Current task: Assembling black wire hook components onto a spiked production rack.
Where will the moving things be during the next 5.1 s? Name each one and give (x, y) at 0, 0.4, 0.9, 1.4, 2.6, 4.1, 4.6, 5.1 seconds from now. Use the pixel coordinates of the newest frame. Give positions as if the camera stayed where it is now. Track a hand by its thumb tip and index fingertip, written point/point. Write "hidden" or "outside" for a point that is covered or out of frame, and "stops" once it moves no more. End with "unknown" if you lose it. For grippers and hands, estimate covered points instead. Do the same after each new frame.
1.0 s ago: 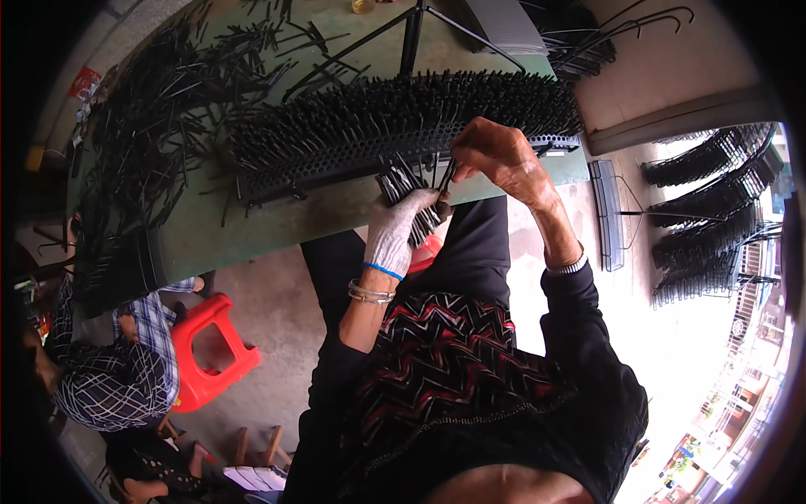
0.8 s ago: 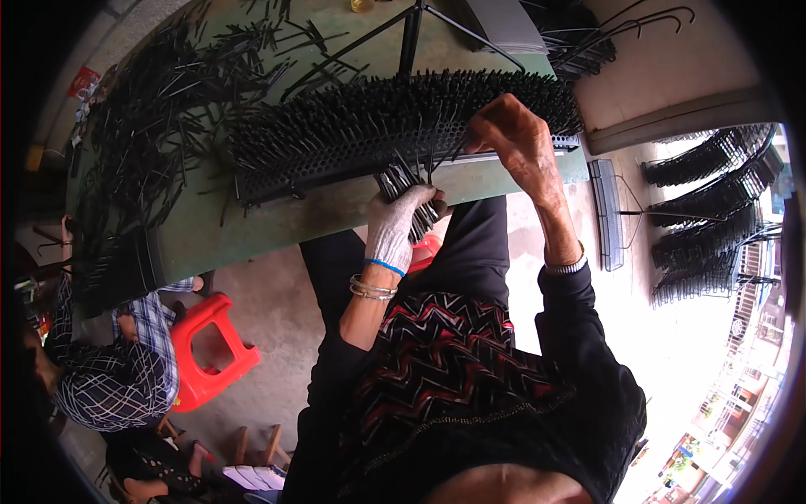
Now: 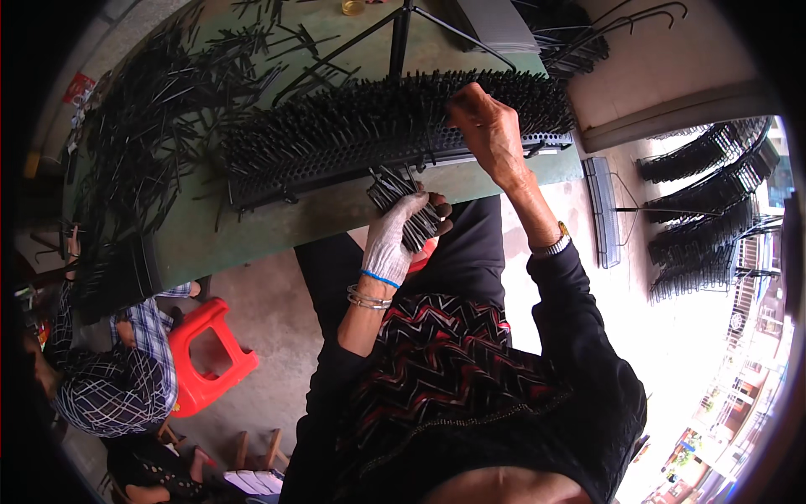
bundle of black rods: (405, 207) (402, 207) (398, 209) (399, 212) (404, 213) (421, 198) stops
thin black rod: hidden hidden hidden hidden hidden hidden (455, 166) (463, 124)
left hand: (418, 194)/(423, 190) (418, 199)/(420, 194) (417, 203)/(418, 196) (416, 205)/(417, 199) (426, 207)/(424, 201) (443, 197)/(440, 201) (442, 194)/(443, 196) (447, 192)/(448, 196)
right hand: (455, 106)/(458, 100) (444, 106)/(447, 98) (443, 108)/(444, 99) (442, 106)/(447, 98) (428, 132)/(438, 127) (456, 109)/(460, 101) (466, 143)/(466, 139) (465, 109)/(466, 101)

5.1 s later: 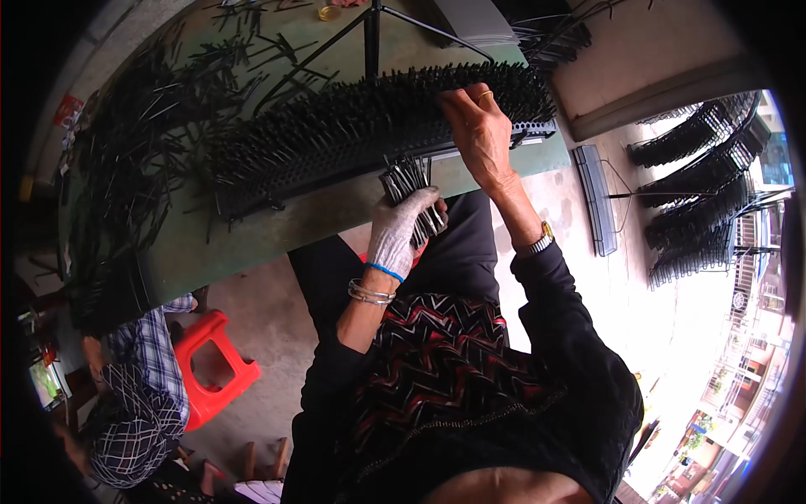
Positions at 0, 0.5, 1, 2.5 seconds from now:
thin black rod: hidden hidden (443, 185) (471, 121)
right hand: (446, 104)/(446, 96) (437, 159)/(444, 146) (447, 168)/(441, 168) (475, 107)/(473, 101)

